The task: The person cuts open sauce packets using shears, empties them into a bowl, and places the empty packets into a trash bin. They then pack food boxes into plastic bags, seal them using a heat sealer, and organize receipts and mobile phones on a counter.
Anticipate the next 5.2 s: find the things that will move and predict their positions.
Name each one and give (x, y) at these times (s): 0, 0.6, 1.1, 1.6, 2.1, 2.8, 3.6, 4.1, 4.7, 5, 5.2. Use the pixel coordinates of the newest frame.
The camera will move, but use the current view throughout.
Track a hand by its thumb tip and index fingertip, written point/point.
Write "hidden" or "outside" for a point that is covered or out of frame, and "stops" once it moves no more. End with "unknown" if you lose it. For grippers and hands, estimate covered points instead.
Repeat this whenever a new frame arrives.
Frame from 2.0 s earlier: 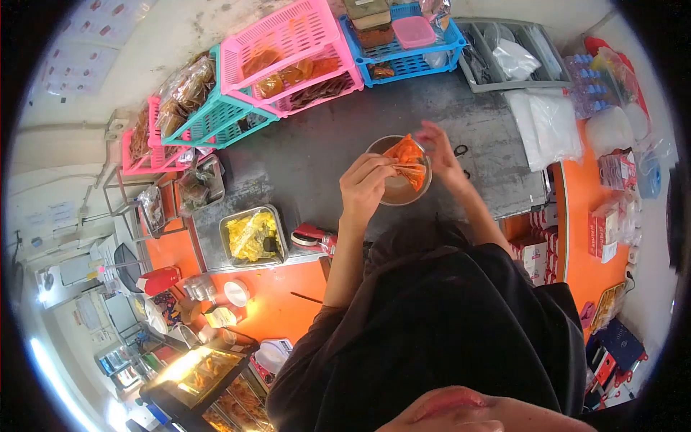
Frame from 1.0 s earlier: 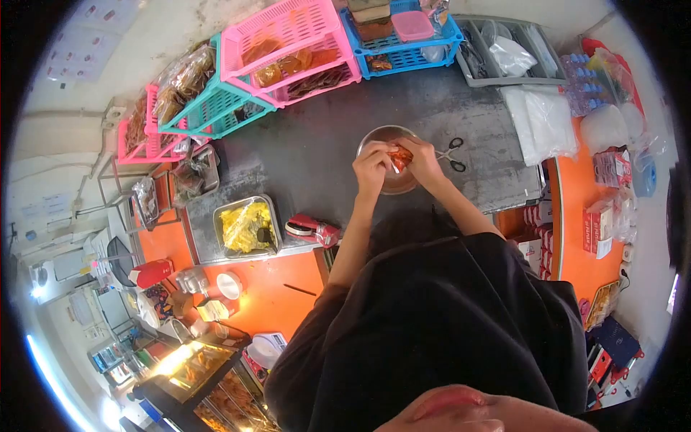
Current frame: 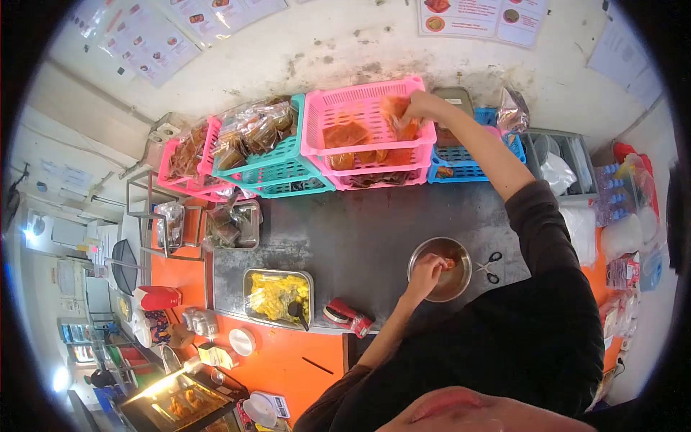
small orange sauce packet: (446, 264) (443, 261) (438, 261) (444, 261) (462, 265) (439, 273) (449, 128) (406, 86) stops
left hand: (440, 266)/(444, 266) (439, 269)/(441, 268) (428, 263)/(426, 259) (435, 262)/(433, 262) (453, 275)/(455, 269) (431, 280)/(430, 275) (401, 167)/(404, 159) (384, 152)/(378, 136) (392, 130)/(392, 119) (413, 131)/(416, 101) (416, 135)/(409, 85)
right hand: (400, 123)/(403, 111) (380, 116)/(375, 108) (417, 131)/(412, 121) (505, 276)/(503, 271) (492, 280)/(494, 271) (458, 280)/(457, 277) (459, 135)/(456, 126) (406, 96)/(412, 100) (499, 212)/(494, 203) (533, 262)/(528, 256) (534, 278)/(531, 275)

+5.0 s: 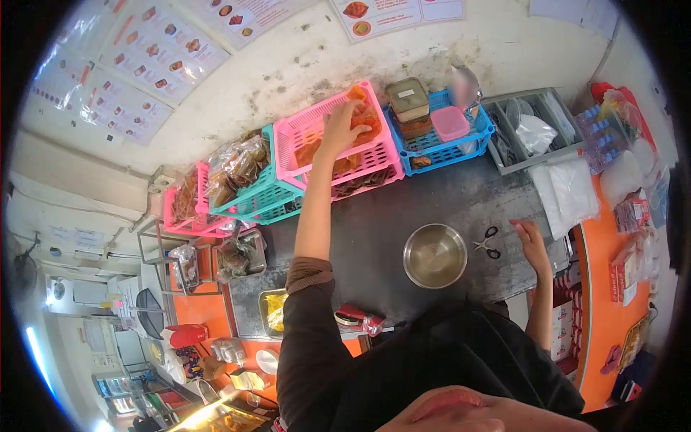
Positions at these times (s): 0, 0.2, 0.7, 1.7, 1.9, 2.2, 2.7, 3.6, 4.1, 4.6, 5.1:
flat bright orange sauce packet: (364, 125) (365, 126) (365, 126) (359, 126) (369, 118) (444, 173) (490, 227) (416, 194) (384, 161) (372, 157) (426, 159)
flat dark orange sauce packet: (308, 153) (308, 153) (308, 153) (308, 153) (308, 153) (308, 153) (308, 153) (308, 153) (316, 147) (323, 147) (306, 140)
left hand: (369, 133)/(364, 105) (372, 136)/(352, 92) (359, 114)/(323, 86) (348, 125)/(342, 116) (353, 120)/(348, 111) (425, 168)/(413, 124) (475, 258)/(457, 164) (308, 149)/(299, 139) (316, 155)/(315, 138) (330, 151)/(318, 139) (302, 139)/(297, 133)
right hand: (519, 227)/(514, 223) (528, 243)/(526, 241) (476, 251)/(476, 244) (470, 257)/(478, 252) (473, 230)/(471, 228) (480, 179)/(479, 137) (515, 221)/(514, 211) (413, 189)/(412, 185) (399, 147)/(391, 150) (394, 138)/(380, 140) (454, 152)/(435, 145)

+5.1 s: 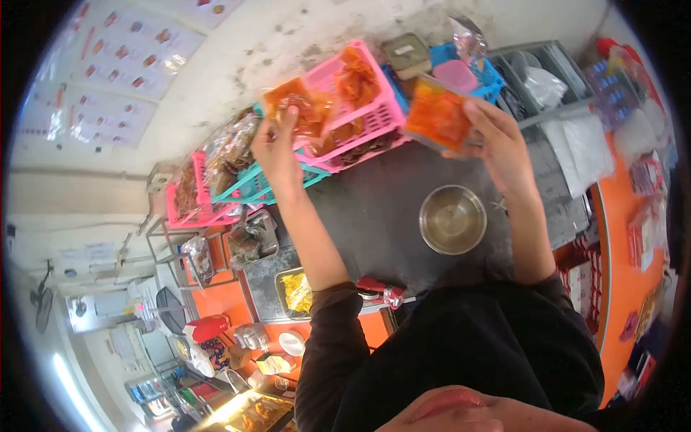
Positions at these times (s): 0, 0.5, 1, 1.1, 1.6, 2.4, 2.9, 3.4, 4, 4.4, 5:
flat bright orange sauce packet: (438, 116) (408, 116) (442, 97) (457, 82) (419, 98) (423, 92) stops
flat dark orange sauce packet: (298, 109) (346, 109) (308, 102) (283, 107) (297, 117) hidden hidden hidden hidden hidden hidden
left hand: (293, 109)/(287, 103) (357, 134)/(342, 106) (307, 116)/(297, 104) (278, 115)/(273, 108) (280, 113)/(281, 97) (444, 246)/(433, 229) (492, 240)/(483, 233) (579, 313)/(583, 284) (588, 295)/(596, 275) (584, 298)/(584, 274) (587, 291)/(584, 269)
right hand: (472, 106)/(448, 100) (436, 92)/(414, 82) (459, 78)/(448, 75) (465, 72)/(461, 68) (430, 88)/(421, 82) (548, 294)/(547, 294) (607, 300)/(607, 301) (621, 309)/(603, 317) (649, 269)/(650, 271) (660, 238)/(662, 236) (658, 244)/(660, 237)

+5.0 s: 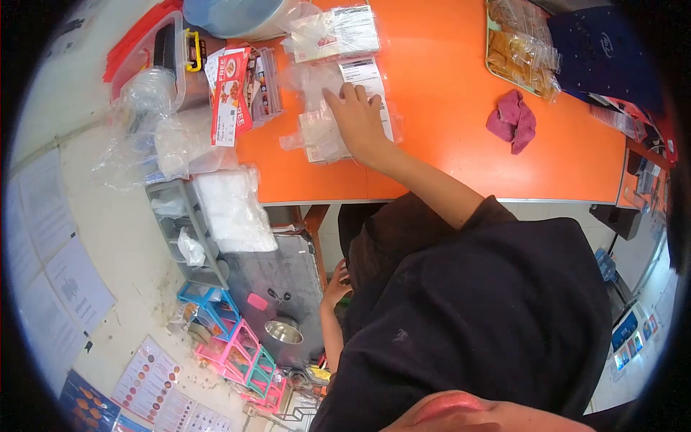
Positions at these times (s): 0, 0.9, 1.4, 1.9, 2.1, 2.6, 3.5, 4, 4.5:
pink square lid: (258, 301) (258, 301) (258, 301) (258, 301) (258, 301) (254, 299) (201, 328) (205, 323) (205, 323)
left hand: (357, 285)/(344, 258) (344, 267)/(336, 247) (336, 250)/(336, 233) (308, 308)/(307, 307) (272, 326)/(269, 329) (252, 302)/(239, 301) (224, 353)/(220, 352) (211, 337)/(203, 337) (214, 339)/(209, 335)

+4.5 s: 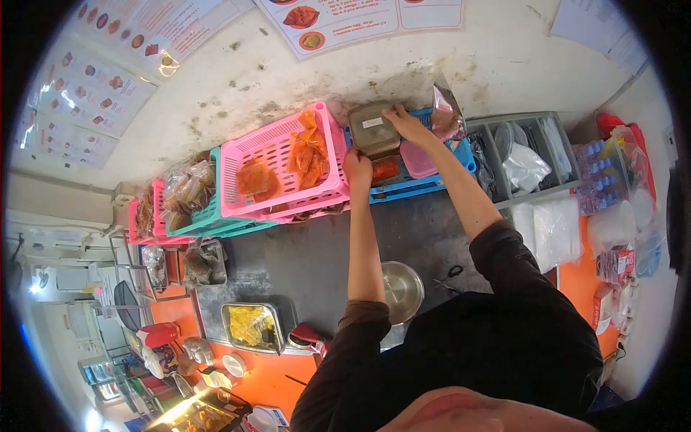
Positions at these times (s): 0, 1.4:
steel bowl: (393, 293) (405, 340)
black-handled scissors: (449, 281) (471, 259)
olive-lidded food container: (374, 127) (381, 146)
left hand: (358, 158)/(360, 145) (413, 357)/(398, 353)
right hand: (384, 107)/(397, 106) (470, 273)/(464, 259)

